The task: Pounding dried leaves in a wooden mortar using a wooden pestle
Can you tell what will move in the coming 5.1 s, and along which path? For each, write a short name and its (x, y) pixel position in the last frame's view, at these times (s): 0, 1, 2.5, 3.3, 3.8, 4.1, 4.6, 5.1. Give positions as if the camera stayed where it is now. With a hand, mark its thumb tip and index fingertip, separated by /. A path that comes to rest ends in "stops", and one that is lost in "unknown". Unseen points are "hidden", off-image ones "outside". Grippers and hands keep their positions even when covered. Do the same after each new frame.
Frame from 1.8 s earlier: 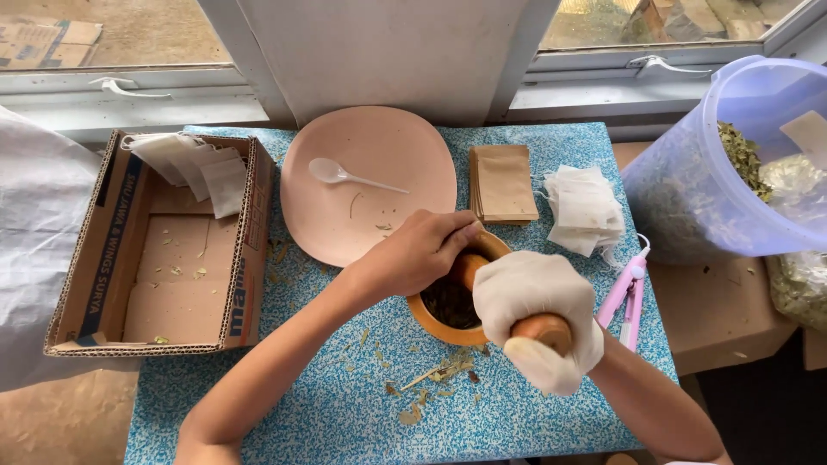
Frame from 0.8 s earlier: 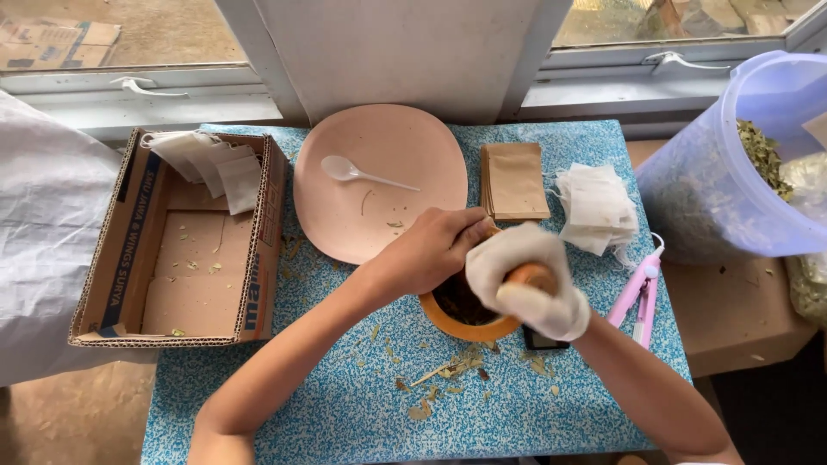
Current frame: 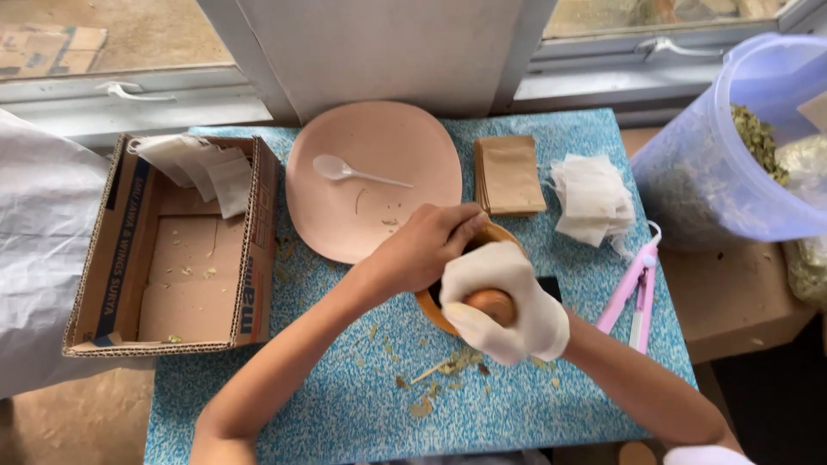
wooden pestle: (482, 289) (495, 274) (498, 264) (488, 266) (500, 265) (526, 287) (511, 273) (487, 295)
right hand: (449, 307)/(465, 326) (469, 294)/(478, 316) (483, 239)/(502, 280) (472, 254)/(482, 292) (482, 252)/(489, 292) (538, 334)/(531, 341) (497, 247)/(515, 295) (450, 312)/(468, 340)

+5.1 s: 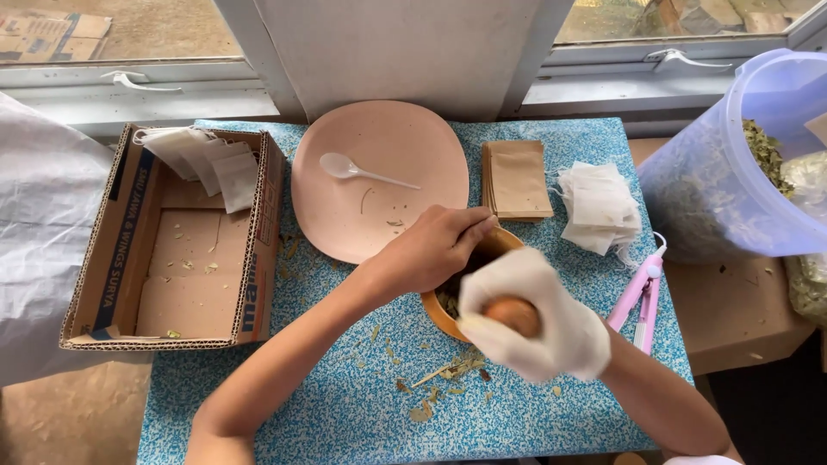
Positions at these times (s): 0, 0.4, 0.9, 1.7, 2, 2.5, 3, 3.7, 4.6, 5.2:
wooden pestle: (500, 302) (511, 275) (535, 285) (519, 276) (512, 260) (507, 271) (491, 280) (503, 273) (523, 279) (511, 302)
left hand: (487, 219)/(497, 237) (489, 218)/(501, 237) (490, 217)/(503, 235) (492, 217)/(496, 241) (495, 221)/(501, 243) (499, 215)/(503, 234) (492, 215)/(486, 248) (500, 214)/(489, 251) (492, 213)/(486, 249) (493, 222)/(474, 249)
right hand: (462, 318)/(480, 347) (511, 223)/(513, 267) (548, 314)/(541, 336) (498, 272)/(515, 318) (480, 246)/(500, 287) (458, 265)/(470, 299) (459, 286)/(480, 313) (496, 266)/(496, 307) (487, 271)/(498, 313) (483, 320)/(497, 343)

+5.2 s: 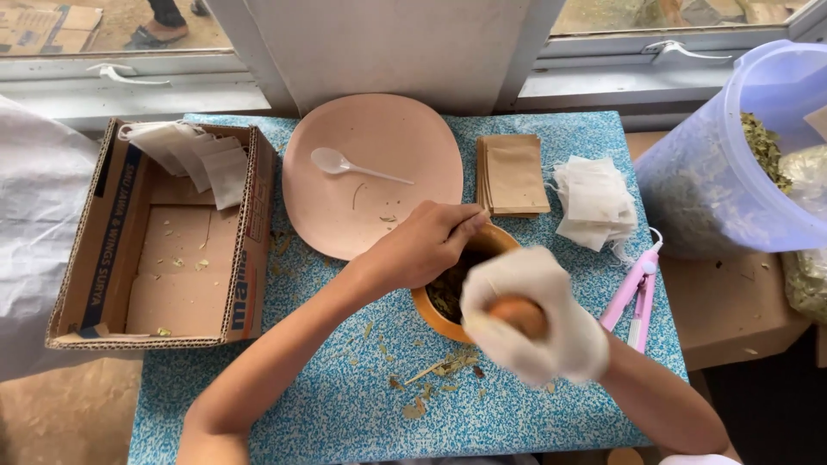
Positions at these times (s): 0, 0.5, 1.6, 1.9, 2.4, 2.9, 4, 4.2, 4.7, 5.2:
wooden pestle: (501, 301) (520, 278) (507, 266) (511, 299) (507, 300) (518, 289) (517, 297) (510, 264) (508, 269) (502, 280)
left hand: (486, 218)/(466, 245) (486, 208)/(476, 248) stops
right hand: (472, 319)/(486, 342) (531, 271)/(526, 320) (474, 270)/(489, 303) (485, 318)/(512, 345) (507, 321)/(517, 346) (504, 325)/(521, 329) (501, 324)/(512, 334) (489, 254)/(503, 292) (488, 259)/(504, 302) (468, 296)/(484, 313)

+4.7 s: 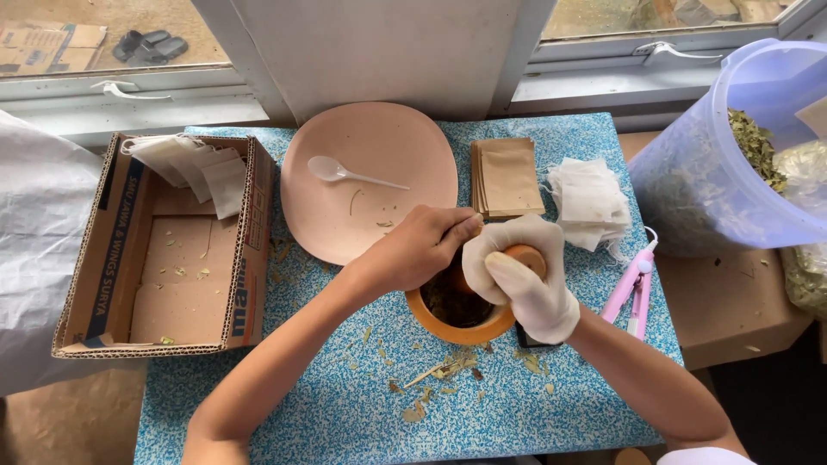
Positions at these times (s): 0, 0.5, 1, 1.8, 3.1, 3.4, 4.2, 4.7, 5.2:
wooden pestle: (495, 269) (490, 280) (492, 278) (487, 266) (498, 283) (478, 282) (482, 283) (481, 285) (485, 276)
right hand: (474, 259)/(492, 301) (457, 295)/(473, 313) (465, 283)/(487, 317) (480, 255)/(495, 288) (541, 249)/(523, 293) (445, 293)/(459, 315) (478, 258)/(484, 299) (484, 275)/(485, 315) (516, 268)/(506, 299)

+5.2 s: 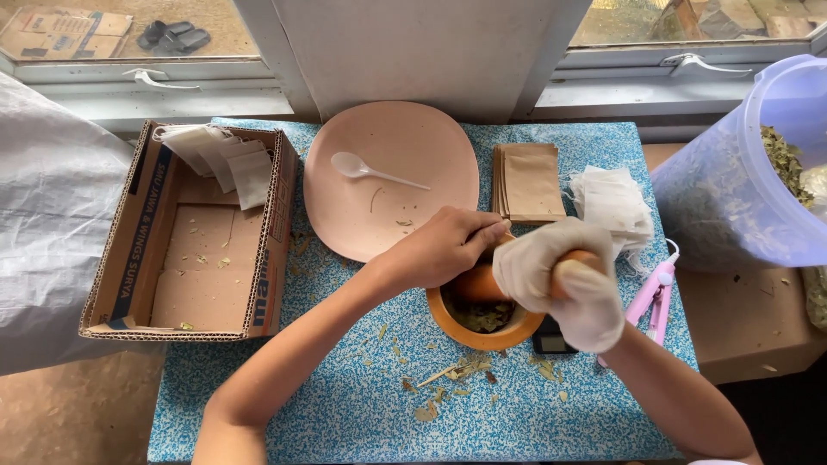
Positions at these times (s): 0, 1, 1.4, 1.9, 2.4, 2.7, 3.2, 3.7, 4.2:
wooden pestle: (521, 279) (515, 267) (530, 263) (520, 275) (515, 267) (524, 266) (558, 291) (523, 285) (517, 291)
left hand: (502, 222)/(505, 250) (503, 221)/(520, 233) (501, 222)/(517, 232) (500, 221)/(511, 248) (501, 226)/(520, 234) (499, 223)/(521, 229) (504, 222)/(509, 250) (509, 220)/(513, 248) (506, 228)/(518, 248)
right hand: (558, 273)/(538, 304) (522, 241)/(515, 284) (538, 239)/(523, 277) (497, 256)/(507, 305) (507, 234)/(510, 277) (567, 234)/(528, 270) (557, 283)/(555, 332) (508, 290)/(512, 322) (501, 293)/(515, 322)

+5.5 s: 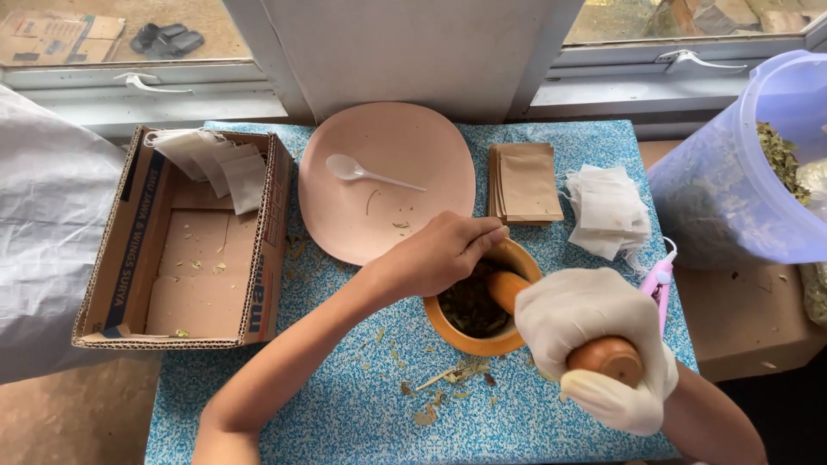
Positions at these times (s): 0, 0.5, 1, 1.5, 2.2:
wooden pestle: (558, 328) (523, 277) (518, 299) (514, 297) (734, 379)
left hand: (503, 233)/(485, 259) (501, 230)/(517, 238) (503, 229)/(517, 242) (502, 231)/(515, 242) (505, 261)/(499, 257)
right hand: (557, 388)/(569, 381) (501, 275)/(515, 310) (481, 318)/(499, 339) (507, 302)/(504, 325) (815, 449)/outside

